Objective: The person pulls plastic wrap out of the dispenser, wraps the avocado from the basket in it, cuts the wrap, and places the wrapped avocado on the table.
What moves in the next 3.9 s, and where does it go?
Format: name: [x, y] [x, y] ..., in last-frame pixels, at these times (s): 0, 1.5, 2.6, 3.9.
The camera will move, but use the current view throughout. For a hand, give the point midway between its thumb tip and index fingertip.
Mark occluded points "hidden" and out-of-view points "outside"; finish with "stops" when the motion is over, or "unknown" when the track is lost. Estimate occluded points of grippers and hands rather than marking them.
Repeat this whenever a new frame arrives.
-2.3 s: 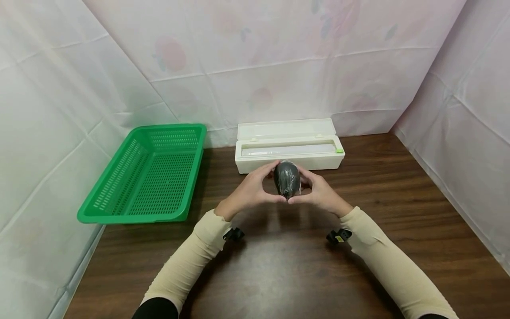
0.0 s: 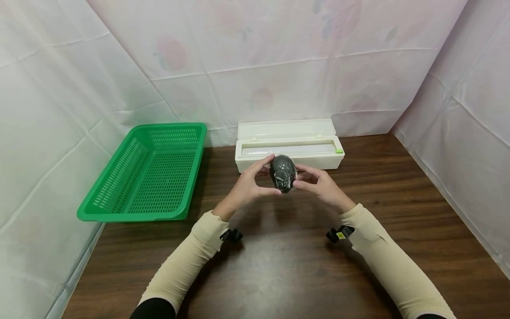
plastic-wrapped avocado: [283, 173] [283, 176] [281, 178] [282, 191]
left hand: [272, 174] [271, 174] [271, 179] [272, 191]
right hand: [286, 175] [286, 175] [281, 179] [279, 192]

